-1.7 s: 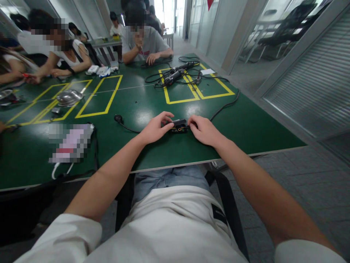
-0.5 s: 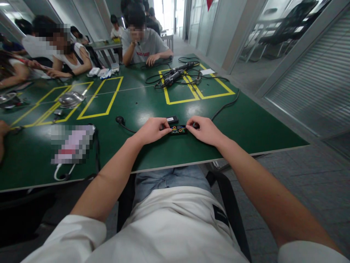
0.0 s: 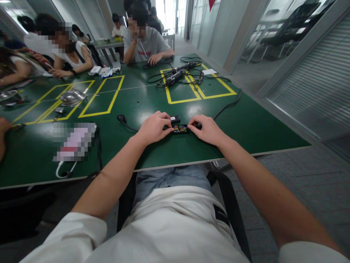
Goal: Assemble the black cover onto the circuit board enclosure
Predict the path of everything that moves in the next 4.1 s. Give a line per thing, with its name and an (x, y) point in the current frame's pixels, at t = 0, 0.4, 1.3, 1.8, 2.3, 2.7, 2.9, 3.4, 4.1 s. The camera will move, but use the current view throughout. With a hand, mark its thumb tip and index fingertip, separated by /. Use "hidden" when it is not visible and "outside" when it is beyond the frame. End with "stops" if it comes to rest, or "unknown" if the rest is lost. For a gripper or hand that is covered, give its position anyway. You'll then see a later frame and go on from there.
black cover with white label: (173, 119) (170, 121) (180, 126) (180, 126) (171, 120) stops
left hand: (173, 130)/(170, 131) (168, 124)/(172, 121) (175, 132)/(181, 126) (176, 132)/(182, 127) (168, 122)/(167, 123) (170, 129)/(170, 128) (170, 128)/(171, 127) (170, 127)/(169, 130) (173, 122)/(174, 112)
right hand: (188, 127)/(188, 129) (189, 127)/(189, 129) (192, 126)/(188, 126) (191, 127)/(188, 123) (186, 129)/(187, 129) (185, 129)/(186, 128) (185, 128)/(186, 127) (187, 125)/(188, 126) (178, 127)/(183, 112)

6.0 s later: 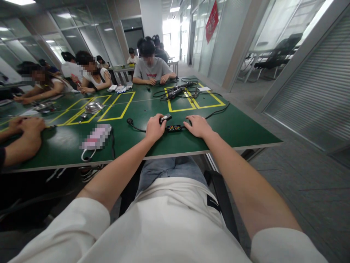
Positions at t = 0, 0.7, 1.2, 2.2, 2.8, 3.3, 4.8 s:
black cover with white label: (166, 118) (160, 121) (162, 121) (173, 126) (176, 127) (163, 123) (164, 123)
left hand: (164, 121)/(164, 119) (171, 128)/(166, 131) (166, 125)/(166, 129) (171, 129)/(176, 123) (174, 130)/(179, 126) (164, 123)/(164, 122) (164, 124)/(165, 121)
right hand: (182, 123)/(184, 120) (177, 127)/(183, 130) (183, 123)/(183, 129) stops

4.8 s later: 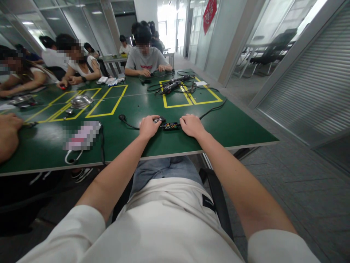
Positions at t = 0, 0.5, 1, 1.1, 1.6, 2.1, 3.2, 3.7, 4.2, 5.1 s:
black cover with white label: (159, 121) (172, 125) (158, 121) (159, 120) (160, 119) (161, 119) (172, 124) (171, 125) (162, 119) (162, 120)
left hand: (159, 121)/(160, 118) (171, 128)/(174, 123) (157, 121)/(157, 121) (160, 120)/(158, 123) (164, 122)/(161, 128) (164, 122)/(161, 129) (168, 128)/(173, 124) (169, 127)/(171, 121) (158, 120)/(157, 121) (163, 122)/(159, 129)

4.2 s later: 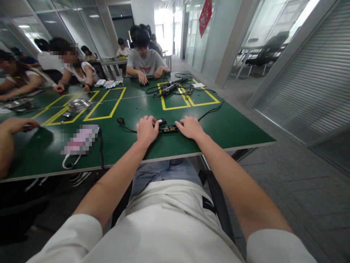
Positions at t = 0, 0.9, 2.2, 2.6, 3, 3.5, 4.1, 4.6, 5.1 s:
black cover with white label: (160, 121) (160, 122) (160, 122) (160, 122) (172, 123) (171, 123) (165, 121) stops
left hand: (157, 122)/(156, 123) (162, 125)/(158, 131) (162, 125)/(159, 132) (161, 124)/(159, 122) (168, 126)/(171, 121) (167, 127)/(170, 123) (161, 124)/(162, 121) (160, 124)/(157, 131) (162, 124)/(159, 132)

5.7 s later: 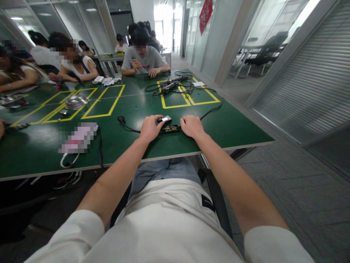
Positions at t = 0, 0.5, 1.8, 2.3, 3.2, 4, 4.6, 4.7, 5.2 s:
black cover with white label: (165, 120) (172, 125) (162, 121) (163, 121) (171, 120) (172, 126) (160, 121) stops
left hand: (163, 122)/(164, 118) (169, 129)/(172, 127) (159, 122)/(158, 125) (162, 122)/(157, 130) (165, 123)/(170, 120) (169, 130)/(173, 127) (158, 122)/(157, 125) (160, 123)/(157, 129) (161, 122)/(158, 130)

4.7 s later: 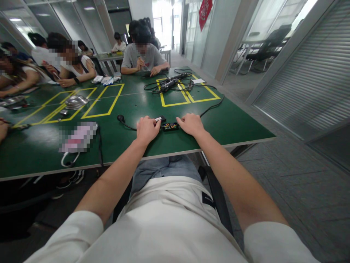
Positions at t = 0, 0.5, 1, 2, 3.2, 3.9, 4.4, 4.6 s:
black cover with white label: (160, 120) (159, 120) (159, 119) (172, 123) (172, 124) (169, 120) (160, 121) (160, 121)
left hand: (159, 121)/(157, 128) (160, 120)/(157, 128) (162, 121)/(157, 128) (169, 125)/(173, 122) (170, 127)/(174, 123) (166, 123)/(169, 120) (158, 121)/(160, 120) (158, 121)/(160, 120)

